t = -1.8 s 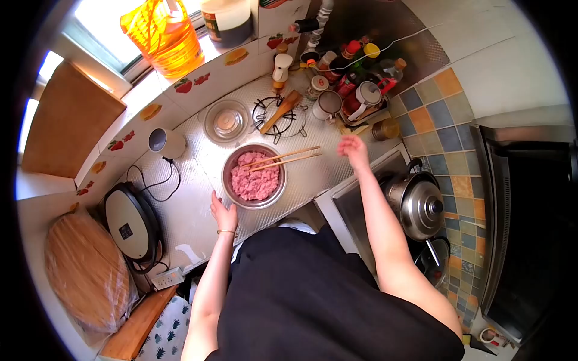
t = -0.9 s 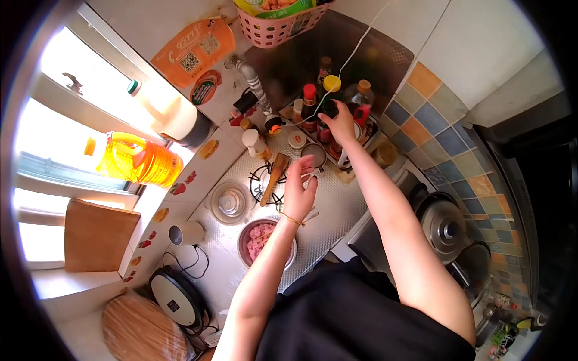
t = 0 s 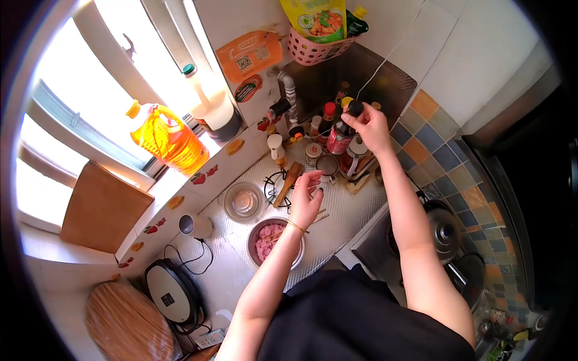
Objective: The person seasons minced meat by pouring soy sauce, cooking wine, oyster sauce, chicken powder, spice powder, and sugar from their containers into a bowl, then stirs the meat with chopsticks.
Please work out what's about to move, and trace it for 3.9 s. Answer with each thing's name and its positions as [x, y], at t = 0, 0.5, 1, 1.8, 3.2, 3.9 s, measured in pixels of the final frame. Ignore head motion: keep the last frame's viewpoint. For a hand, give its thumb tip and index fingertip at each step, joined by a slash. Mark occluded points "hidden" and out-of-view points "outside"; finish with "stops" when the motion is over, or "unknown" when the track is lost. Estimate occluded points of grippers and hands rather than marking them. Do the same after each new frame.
dark glass soy sauce bottle with red label and black cap: [340, 135] [291, 234] [262, 270] [258, 270] [258, 269] [293, 263]
left hand: [320, 192]/[320, 173] [276, 269]/[268, 231] [275, 292]/[246, 259] [270, 287]/[249, 270] [261, 306]/[250, 262] [290, 293]/[285, 259]
right hand: [345, 115]/[349, 111] [293, 191]/[280, 198] [246, 258]/[239, 252] [228, 251]/[243, 243] [269, 308]/[256, 270] [291, 295]/[291, 267]

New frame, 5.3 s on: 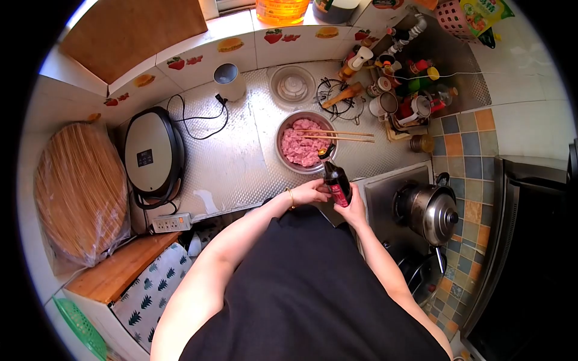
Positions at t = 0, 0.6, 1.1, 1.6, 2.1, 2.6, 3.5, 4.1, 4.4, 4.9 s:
dark glass soy sauce bottle with red label and black cap: [337, 183] [339, 186] [341, 186] [342, 185] [344, 180] [342, 172] [331, 167] [326, 174] [329, 180] [338, 185]
left hand: [324, 201]/[335, 183] [328, 204]/[338, 188] [330, 204]/[339, 190] [330, 203]/[340, 187] [333, 197]/[341, 183] [332, 189]/[339, 175] [323, 187]/[331, 167] [318, 195]/[326, 176] [320, 200]/[328, 182] [328, 203]/[337, 188]
right hand: [336, 204]/[348, 184] [340, 209]/[352, 188] [342, 209]/[354, 189] [343, 208]/[355, 188] [345, 204]/[356, 185] [344, 196]/[356, 176] [335, 192]/[346, 169] [331, 199]/[342, 175] [332, 205]/[343, 182] [339, 210]/[352, 189]

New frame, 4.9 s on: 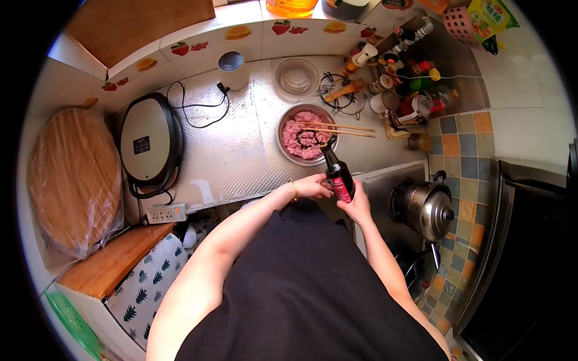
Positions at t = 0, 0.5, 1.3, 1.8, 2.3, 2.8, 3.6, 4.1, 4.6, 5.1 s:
dark glass soy sauce bottle with red label and black cap: [339, 178] [338, 168] [331, 152] [340, 147] [335, 145] [341, 133] [351, 131] [358, 131] [406, 106] [423, 86]
left hand: [329, 195]/[337, 181] [330, 184]/[338, 168] [324, 171]/[330, 156] [335, 166]/[331, 139] [347, 163]/[338, 133] [349, 150]/[341, 118] [359, 149]/[351, 119] [365, 148]/[358, 119] [411, 125]/[409, 87] [426, 97]/[422, 79]
right hand: [339, 202]/[352, 182] [342, 191]/[353, 170] [336, 176]/[345, 154] [334, 169]/[345, 148] [323, 180]/[323, 150] [367, 137]/[391, 107] [380, 125]/[388, 113] [388, 124]/[399, 111] [435, 104]/[443, 98] [445, 84]/[452, 81]

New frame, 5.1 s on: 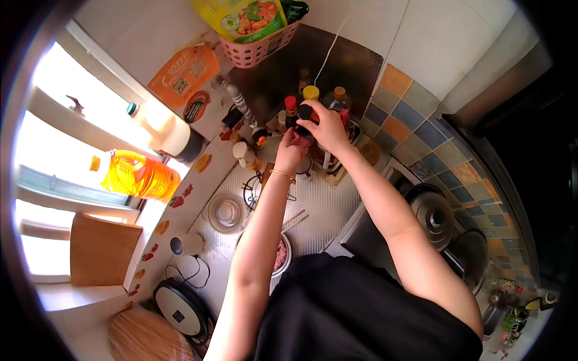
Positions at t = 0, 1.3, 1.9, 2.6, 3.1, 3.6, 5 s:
large clear plastic sauce bottle with red handle and tan cap: [340, 107] [337, 111] [334, 108] [361, 100] [311, 216] [282, 311] [298, 286]
left hand: [305, 148]/[292, 127] [312, 156]/[304, 137] [335, 180]/[334, 151] [311, 226]/[312, 202] [268, 281]/[260, 260] [248, 318]/[238, 303] [276, 296]/[277, 291]
right hand: [300, 122]/[305, 105] [340, 121]/[346, 116] [341, 111]/[337, 114] [374, 99]/[366, 100] [325, 223]/[326, 229] [282, 311]/[290, 311] [287, 284]/[298, 289]

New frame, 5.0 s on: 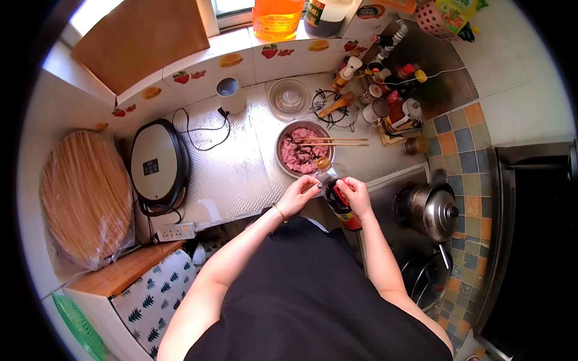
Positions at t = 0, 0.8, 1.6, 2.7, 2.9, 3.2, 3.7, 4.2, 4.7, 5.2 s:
large clear plastic sauce bottle with red handle and tan cap: [339, 193] [336, 197] [336, 195] [338, 195] [338, 195] [339, 193] [342, 192] [344, 189] [339, 178] [332, 169]
left hand: [319, 188]/[319, 185] [324, 187]/[324, 187] [322, 183]/[323, 186] [323, 182]/[325, 185] [324, 181]/[326, 184] [325, 180]/[326, 183] [328, 178]/[329, 181] [330, 174]/[331, 177] [312, 154]/[314, 147] [315, 155]/[314, 132]
right hand: [338, 182]/[343, 193] [332, 177]/[337, 187] [330, 174]/[335, 185] [330, 173]/[336, 184] [331, 172]/[337, 183] [332, 171]/[337, 183] [335, 168]/[341, 179] [339, 167]/[344, 179] [343, 167]/[348, 178] [334, 172]/[338, 180]

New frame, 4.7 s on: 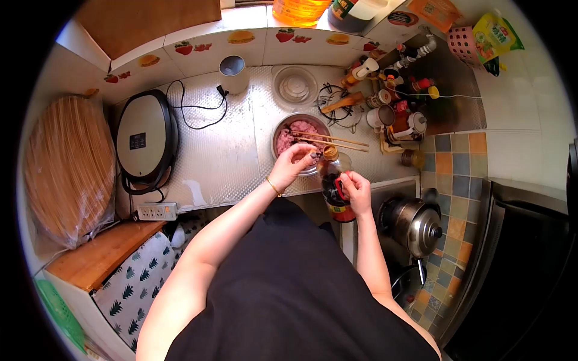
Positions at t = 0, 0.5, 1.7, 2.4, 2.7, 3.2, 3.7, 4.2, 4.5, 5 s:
large clear plastic sauce bottle with red handle and tan cap: [336, 185] [329, 177] [352, 172] [428, 161] [446, 152] [451, 131] [437, 124] [431, 121] [446, 120] [437, 125]
left hand: [313, 156]/[316, 148] [321, 165]/[325, 139] [356, 162]/[359, 121] [432, 173]/[434, 139] [452, 159]/[452, 133] [441, 129]/[457, 117] [429, 125]/[438, 112] [428, 126]/[431, 110] [429, 135]/[435, 119] [416, 140]/[423, 120]
right hand: [342, 175]/[345, 187] [337, 183]/[338, 191] [362, 182]/[362, 191] [461, 179]/[450, 178] [476, 170]/[467, 167] [472, 149]/[463, 146] [456, 136]/[450, 136] [448, 128]/[440, 129] [462, 123]/[468, 122] [426, 94]/[437, 85]

